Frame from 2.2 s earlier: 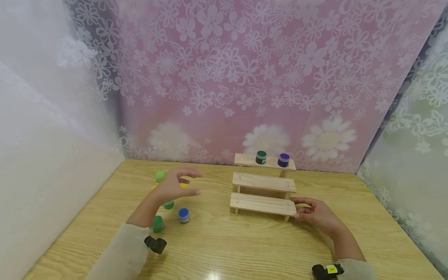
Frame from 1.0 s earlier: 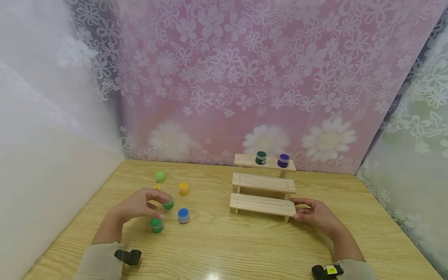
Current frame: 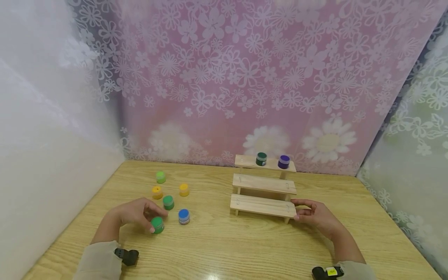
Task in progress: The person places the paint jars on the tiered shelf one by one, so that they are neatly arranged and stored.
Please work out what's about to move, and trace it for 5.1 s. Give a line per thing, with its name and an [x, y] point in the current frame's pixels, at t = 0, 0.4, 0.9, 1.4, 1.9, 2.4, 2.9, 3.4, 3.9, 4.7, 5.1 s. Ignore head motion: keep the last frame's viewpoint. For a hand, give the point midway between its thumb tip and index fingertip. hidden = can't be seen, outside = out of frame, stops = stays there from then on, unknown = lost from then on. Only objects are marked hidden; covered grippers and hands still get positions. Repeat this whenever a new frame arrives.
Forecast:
green paint jar: [158, 225] [161, 223] [168, 214] [179, 203] [191, 194] [205, 184] [216, 176] [224, 168] [233, 162] [241, 155] [245, 156]
left hand: [166, 222] [168, 221] [176, 211] [187, 201] [200, 191] [213, 182] [225, 174] [233, 167] [240, 160] [249, 153] [253, 155]

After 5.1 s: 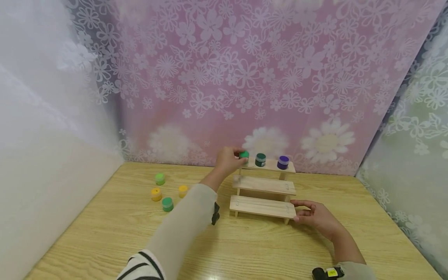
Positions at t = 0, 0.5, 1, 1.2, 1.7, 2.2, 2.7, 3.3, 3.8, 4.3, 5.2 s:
left hand: [252, 155] [251, 156] [247, 155] [244, 157] [235, 167] [213, 176] [193, 180] [182, 185] [172, 188] [163, 187] [164, 192]

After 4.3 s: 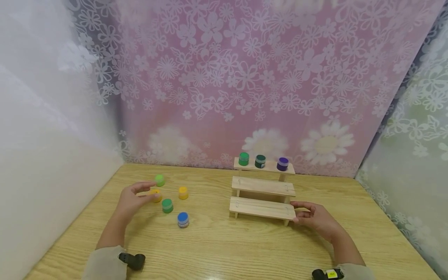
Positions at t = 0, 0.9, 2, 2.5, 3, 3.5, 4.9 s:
yellow paint jar: [156, 196] [157, 195] [156, 193] [159, 185] [168, 182] [183, 184] [208, 191]
left hand: [163, 188] [164, 193] [163, 189] [165, 182] [176, 179] [190, 183] [214, 190]

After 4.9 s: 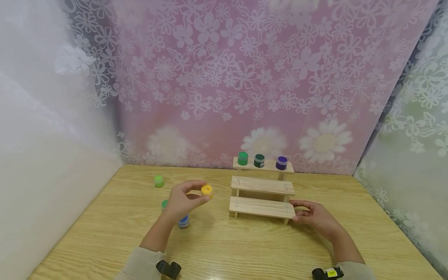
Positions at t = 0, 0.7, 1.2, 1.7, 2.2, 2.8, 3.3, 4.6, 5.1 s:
yellow paint jar: [207, 191] [223, 194] [234, 191] [247, 187] [258, 185] [271, 182] [277, 181] [282, 183] [282, 184]
left hand: [213, 190] [229, 193] [240, 190] [253, 186] [266, 184] [278, 180] [284, 179] [288, 181] [283, 182]

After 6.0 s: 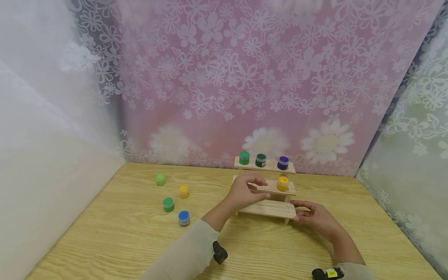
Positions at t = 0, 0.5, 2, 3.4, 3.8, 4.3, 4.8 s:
left hand: [273, 190] [262, 196] [218, 195] [194, 212] [193, 215] [195, 217] [196, 218]

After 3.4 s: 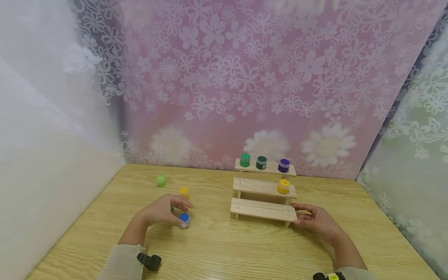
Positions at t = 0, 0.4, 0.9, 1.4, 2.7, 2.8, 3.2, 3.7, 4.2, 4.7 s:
blue paint jar: [185, 220] [185, 221] [188, 222] [188, 222] [202, 208] [203, 207] [211, 203] [222, 198] [228, 192] [236, 187]
left hand: [195, 214] [193, 217] [195, 219] [196, 220] [210, 206] [211, 205] [219, 202] [231, 197] [236, 190] [245, 185]

